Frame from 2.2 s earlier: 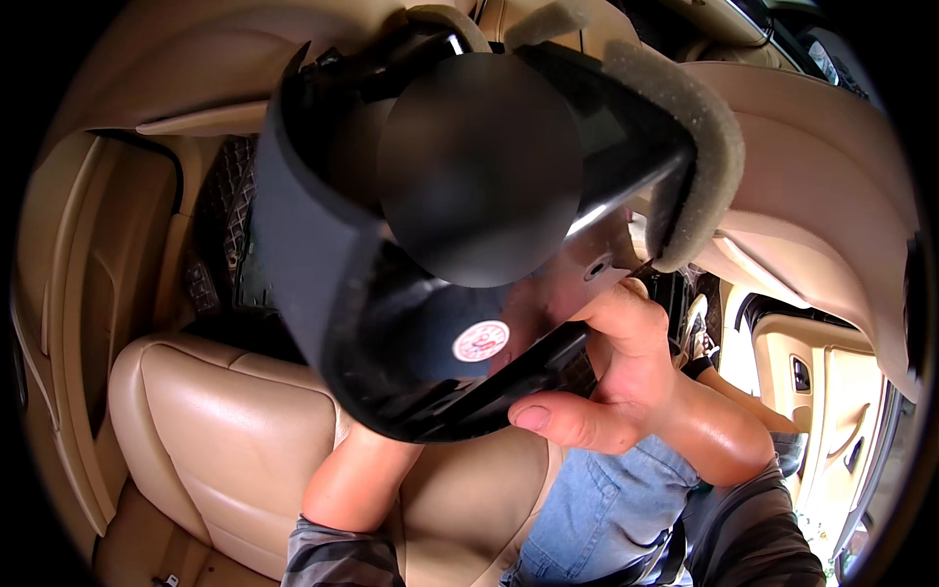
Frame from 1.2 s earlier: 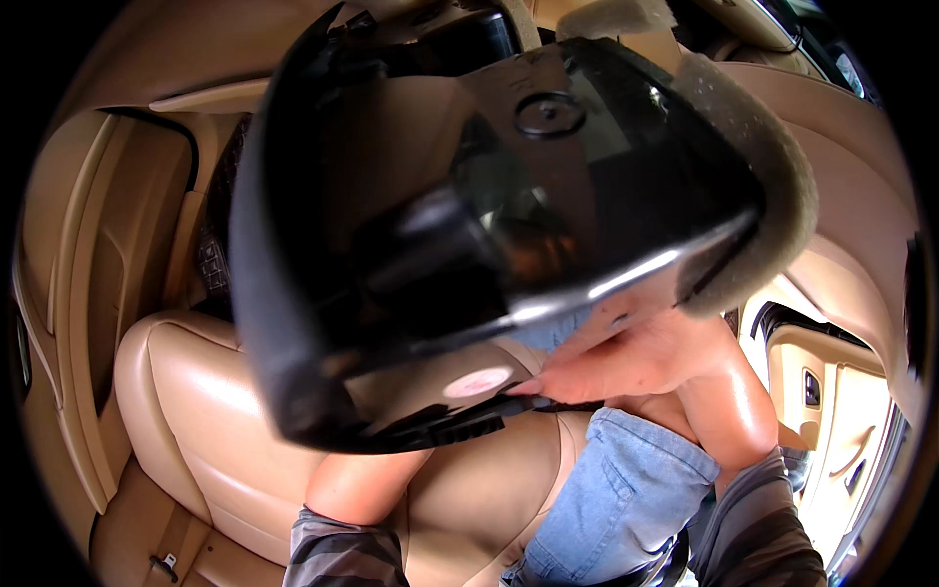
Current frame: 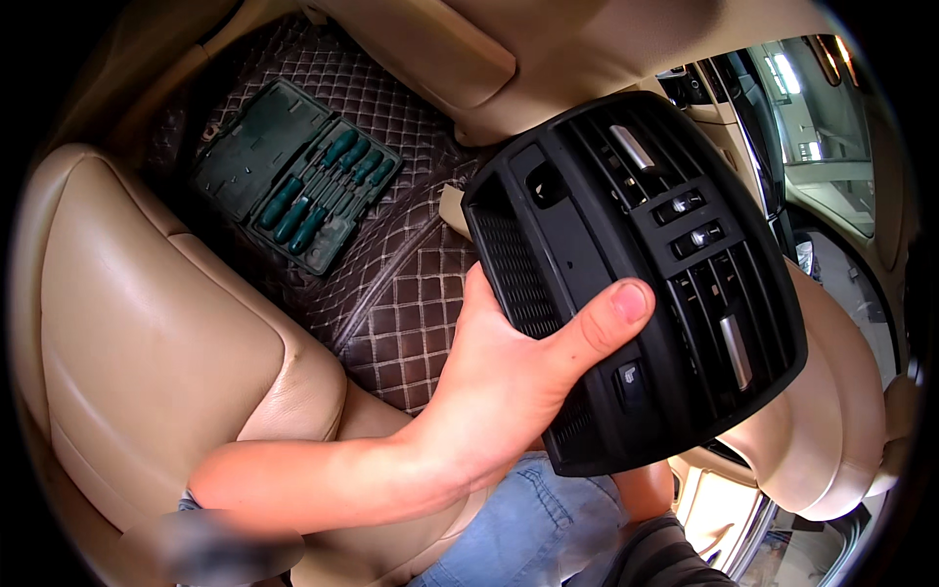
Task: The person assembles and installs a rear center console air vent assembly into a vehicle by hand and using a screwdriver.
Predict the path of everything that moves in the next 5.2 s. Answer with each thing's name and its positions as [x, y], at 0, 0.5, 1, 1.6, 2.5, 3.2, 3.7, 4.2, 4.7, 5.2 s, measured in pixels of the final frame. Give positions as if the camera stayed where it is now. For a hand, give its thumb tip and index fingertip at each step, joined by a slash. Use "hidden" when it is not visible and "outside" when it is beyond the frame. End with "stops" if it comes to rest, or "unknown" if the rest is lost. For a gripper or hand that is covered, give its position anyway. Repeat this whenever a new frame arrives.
black air vent assembly: [638, 279] [633, 280] [635, 288] [631, 286] [656, 304] [655, 302] [629, 287] [620, 295] [612, 303] [602, 311]
left hand: [644, 279]/[588, 243] [631, 276]/[596, 249] [622, 276]/[592, 256] [612, 269]/[591, 258] [629, 281]/[603, 270] [598, 253]/[615, 283] [503, 225]/[607, 281] [506, 234]/[594, 309] [496, 236]/[576, 303] [511, 237]/[566, 305]
right hand: [573, 357]/[589, 295] [570, 365]/[587, 304] [571, 368]/[590, 306] [572, 367]/[589, 307] [577, 369]/[594, 304] [592, 368]/[602, 302] [583, 377]/[584, 313] [554, 377]/[556, 335] [536, 386]/[539, 351] [530, 375]/[517, 363]

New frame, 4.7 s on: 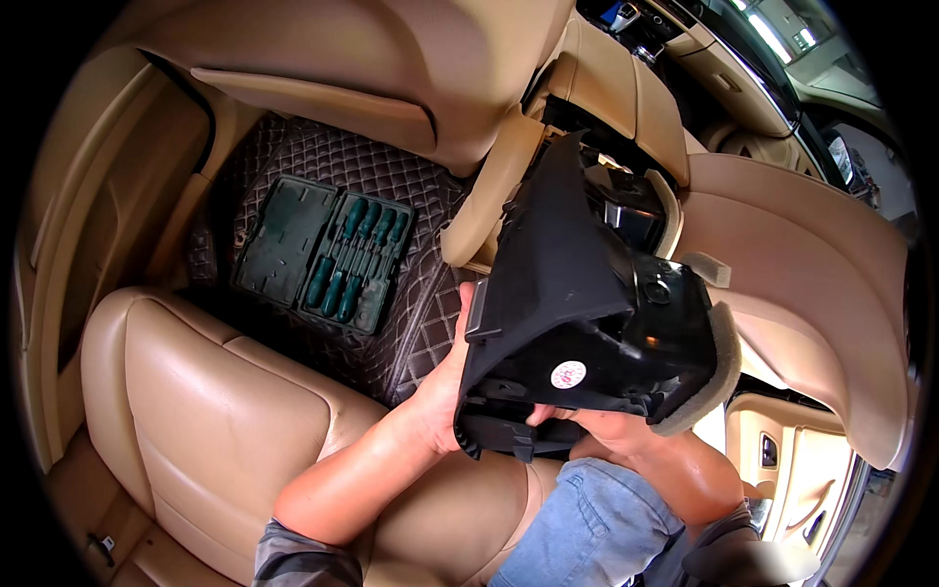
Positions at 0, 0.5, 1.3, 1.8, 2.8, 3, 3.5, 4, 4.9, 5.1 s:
black air vent assembly: [587, 308] [586, 316] [596, 312] [594, 351] [526, 402] [527, 403] [508, 385] [501, 377] [489, 384] [494, 388]
beige console trim frame: [499, 198] [499, 198] [499, 198] [499, 198] [499, 198] [499, 198] [499, 198] [560, 238] [551, 253] [551, 253]
small black wired switch: hidden hidden hidden hidden hidden hidden hidden [527, 262] [533, 343] [509, 387]
left hand: [457, 280]/[562, 314] [470, 276]/[556, 318] [474, 276]/[562, 308] [467, 288]/[557, 304] [474, 325]/[526, 324] [478, 319]/[521, 317] [470, 306]/[509, 281] [455, 302]/[496, 281] [428, 316]/[477, 286] [433, 308]/[482, 283]
right hand: [517, 409]/[507, 379] [525, 396]/[510, 388] [568, 349]/[559, 321] [615, 372]/[616, 344] outside outside [548, 298]/[547, 264] [584, 288]/[564, 272] [578, 370]/[568, 336] [556, 383]/[554, 364]

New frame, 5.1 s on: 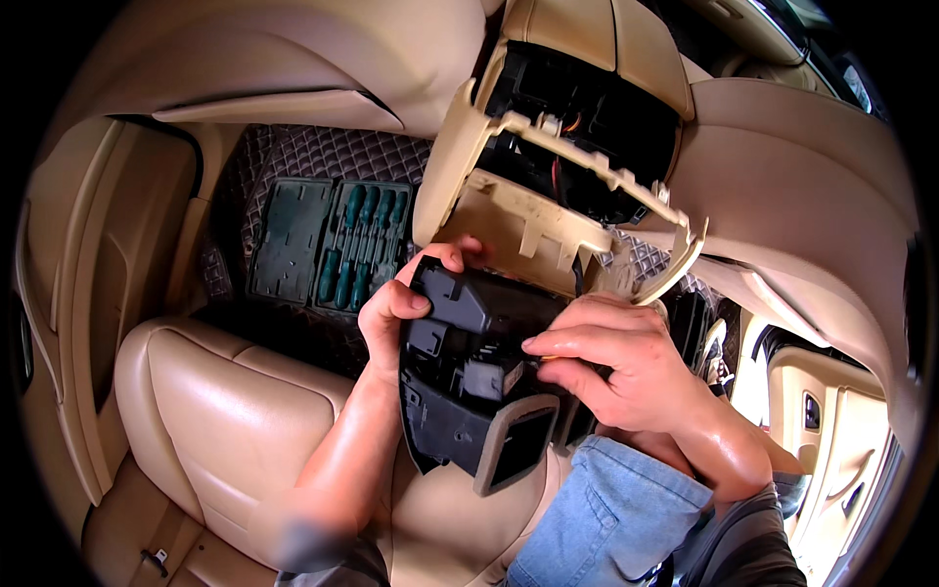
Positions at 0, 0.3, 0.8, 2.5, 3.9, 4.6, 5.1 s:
black air vent assembly: [481, 379] [478, 378] [472, 388] [464, 392] [478, 398] [486, 411] [489, 415]
small black wired switch: [491, 379] [493, 372] [476, 355] [464, 356] [460, 360] [461, 359] [461, 367]
left hand: [405, 300]/[457, 265] [409, 293]/[460, 262] [412, 302]/[463, 264] [417, 314]/[461, 276] [435, 314]/[478, 287] [447, 305]/[485, 307] [446, 308]/[481, 324]
right hand: [547, 371]/[540, 350] [540, 369]/[534, 351] [516, 380]/[526, 350] [511, 361]/[486, 353] [493, 390]/[474, 339] [498, 362]/[444, 288] [494, 363]/[444, 295]

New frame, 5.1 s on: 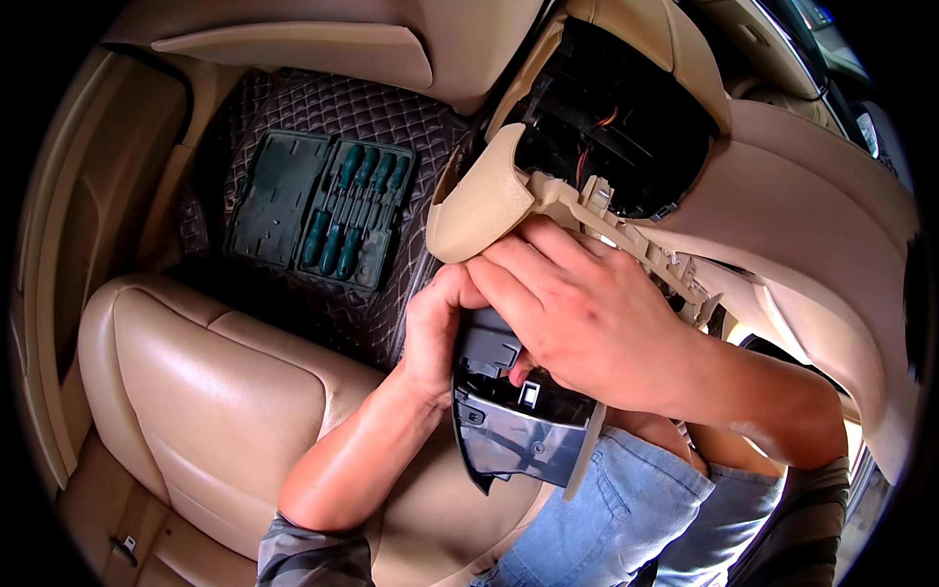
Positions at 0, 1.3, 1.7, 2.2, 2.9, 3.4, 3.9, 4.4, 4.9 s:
black air vent assembly: [521, 404] [663, 289] [657, 284] [663, 284] [649, 283] [645, 285] [637, 281] [641, 279] [658, 274]
small black wired switch: [493, 349] [569, 342] [561, 331] [566, 336] [552, 340] [540, 336] [530, 342] [536, 344] [556, 332]
left hand: [480, 281]/[516, 303] [555, 298]/[558, 236] [531, 245]/[545, 267] [548, 287]/[542, 303] [534, 282]/[522, 323] [477, 237]/[492, 295] [476, 239]/[515, 266] [474, 240]/[511, 261] [534, 344]/[534, 263]
right hand: [525, 347]/[484, 266] [724, 241]/[629, 163] [814, 212]/[747, 155] [782, 308]/[766, 256] [773, 310]/[760, 267] [718, 392]/[721, 306] [701, 406]/[726, 275] [707, 409]/[731, 268] [734, 370]/[759, 279]

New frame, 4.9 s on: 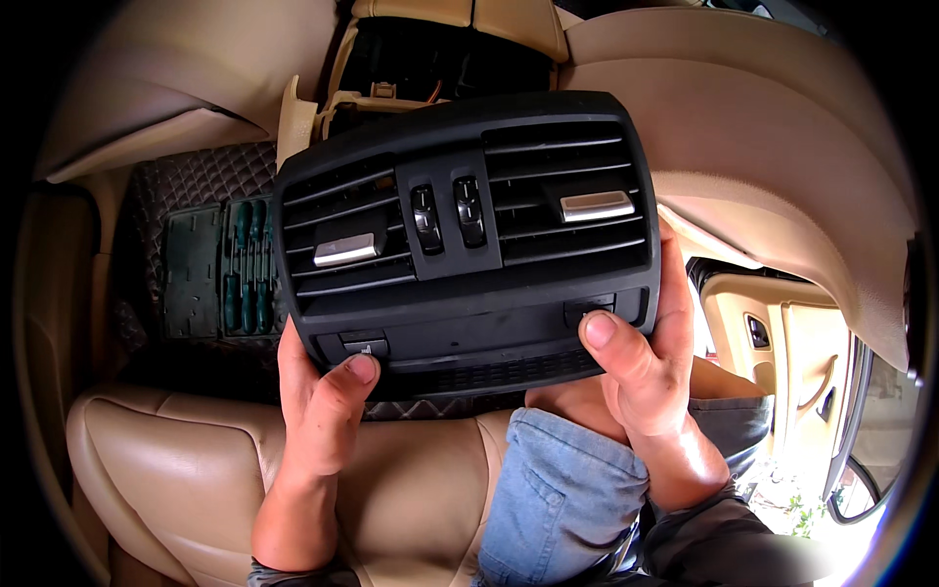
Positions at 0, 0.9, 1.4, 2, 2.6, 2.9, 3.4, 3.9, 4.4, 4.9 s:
black air vent assembly: [467, 247] [471, 253] [466, 252] [444, 254] [453, 263] [454, 264] [355, 369] [301, 368] [291, 368] [301, 367]
small black wired switch: [365, 345] [380, 343] [370, 348] [353, 359] [358, 360] [350, 362] hidden hidden hidden hidden
left hand: [361, 359]/[357, 278] [366, 357]/[368, 275] [323, 346]/[355, 272] [279, 312]/[317, 292] [283, 295]/[330, 331] [288, 300]/[325, 288] [252, 309]/[319, 279] [227, 303]/[296, 269] [236, 303]/[300, 274] [237, 295]/[300, 268]
right hand: [596, 325]/[621, 203] [612, 323]/[630, 212] [660, 322]/[611, 203] [592, 328]/[612, 201] [575, 349]/[607, 216] [585, 374]/[612, 224] [439, 532]/[475, 494] [452, 531]/[460, 493] [388, 430]/[358, 395] [361, 429]/[306, 364]

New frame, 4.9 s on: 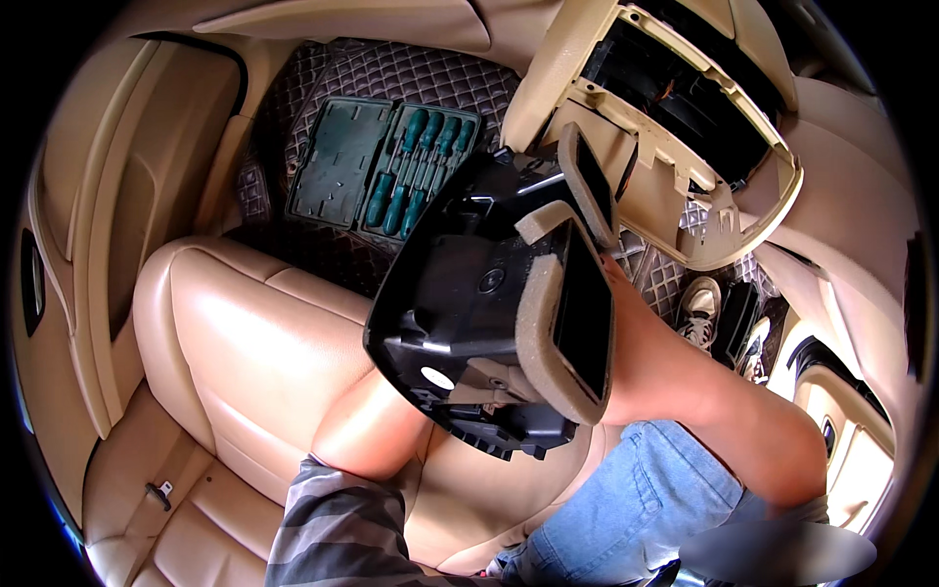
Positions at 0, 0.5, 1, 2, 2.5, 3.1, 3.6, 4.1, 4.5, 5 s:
black air vent assembly: [491, 293] [490, 305] [583, 296] [671, 242] [669, 241] [670, 244] [667, 244] [663, 240] [666, 248] [686, 253]
small black wired switch: hidden hidden hidden hidden [554, 301] [563, 305] [560, 304] [555, 299] [557, 302] [613, 311]
left hand: [446, 193]/[519, 193] [432, 194]/[509, 193] [448, 190]/[512, 192] [519, 194]/[533, 203] [514, 200]/[533, 186] [526, 208]/[542, 182] [515, 207]/[539, 191] [503, 201]/[517, 175] [526, 198]/[504, 176] [502, 202]/[552, 177]
right hand: [528, 379]/[500, 293] [499, 392]/[488, 295] [536, 481]/[536, 394] [814, 416]/[733, 300] [745, 405]/[732, 299] [734, 368]/[740, 274] [736, 385]/[727, 284] [733, 387]/[730, 284] [727, 391]/[717, 321] [806, 344]/[766, 268]

